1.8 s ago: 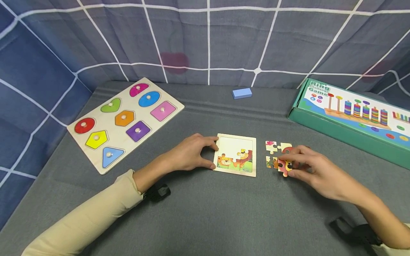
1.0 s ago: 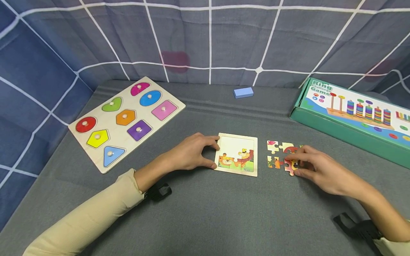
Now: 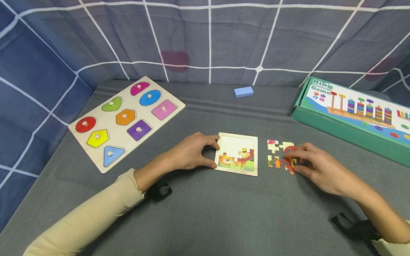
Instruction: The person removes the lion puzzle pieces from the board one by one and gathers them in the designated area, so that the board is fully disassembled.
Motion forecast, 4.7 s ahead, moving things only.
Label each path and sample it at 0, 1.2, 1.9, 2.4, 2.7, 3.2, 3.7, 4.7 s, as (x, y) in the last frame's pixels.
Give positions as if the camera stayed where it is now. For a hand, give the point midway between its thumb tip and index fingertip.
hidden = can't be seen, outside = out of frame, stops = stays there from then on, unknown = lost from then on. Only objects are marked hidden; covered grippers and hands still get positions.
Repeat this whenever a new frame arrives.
yellow and reddish-brown puzzle piece: (247, 154) (246, 153) (246, 154) (247, 153) (247, 153) (247, 152) (256, 154) (284, 160)
right hand: (289, 163) (243, 159) (242, 159) (244, 156) (245, 154) (246, 153) (255, 155) (284, 160)

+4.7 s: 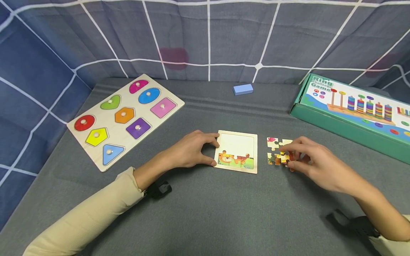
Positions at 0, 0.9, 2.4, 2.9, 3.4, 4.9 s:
yellow and reddish-brown puzzle piece: (284, 158) (306, 163) stops
right hand: (283, 158) (305, 164) (307, 160) (284, 155) (253, 155) (223, 162)

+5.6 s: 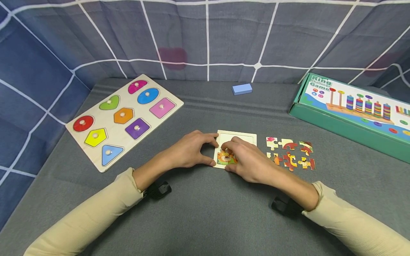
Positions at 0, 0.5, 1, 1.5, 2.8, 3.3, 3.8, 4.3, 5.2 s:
corner puzzle piece with orange cub face: (224, 157) (224, 157) (224, 157) (230, 156) (259, 165) (268, 170) (273, 175) stops
right hand: (222, 161) (223, 162) (224, 160) (229, 158) (258, 168) (268, 172) (273, 176) stops

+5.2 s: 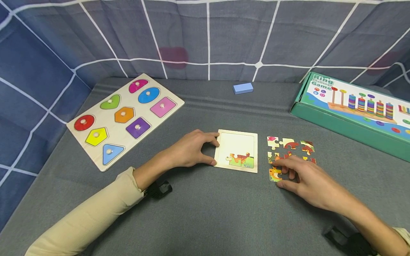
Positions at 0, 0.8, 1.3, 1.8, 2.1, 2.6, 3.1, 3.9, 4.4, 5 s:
puzzle piece with orange cub body on grass: (236, 160) (236, 160) (236, 160) (236, 160) (236, 160) (236, 160) (236, 160) (238, 158) (245, 160) (252, 165)
right hand: (273, 176) (240, 168) (234, 166) (233, 164) (233, 164) (233, 163) (232, 164) (235, 162) (242, 163) (250, 167)

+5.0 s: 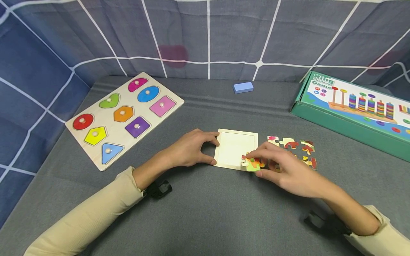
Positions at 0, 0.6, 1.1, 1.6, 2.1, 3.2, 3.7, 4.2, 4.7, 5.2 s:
puzzle piece with orange cub body on grass: (252, 164) (277, 174) (293, 176) (294, 178) (295, 178) (293, 177) hidden hidden hidden hidden
right hand: (251, 167) (274, 176) (291, 177) (292, 179) (294, 180) (287, 177) (255, 165) (245, 165) stops

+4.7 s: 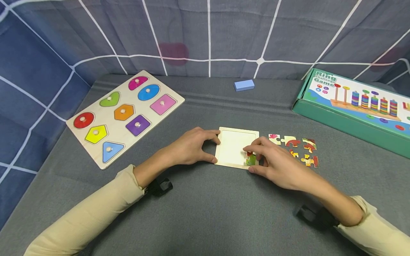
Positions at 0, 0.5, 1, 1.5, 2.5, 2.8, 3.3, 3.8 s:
green corner puzzle piece with red patch: (250, 159) (251, 158) (252, 156) (256, 157) (273, 163) (280, 166) (300, 172) hidden
right hand: (245, 162) (245, 164) (245, 159) (249, 158) (266, 167) (273, 170) (294, 174) unknown

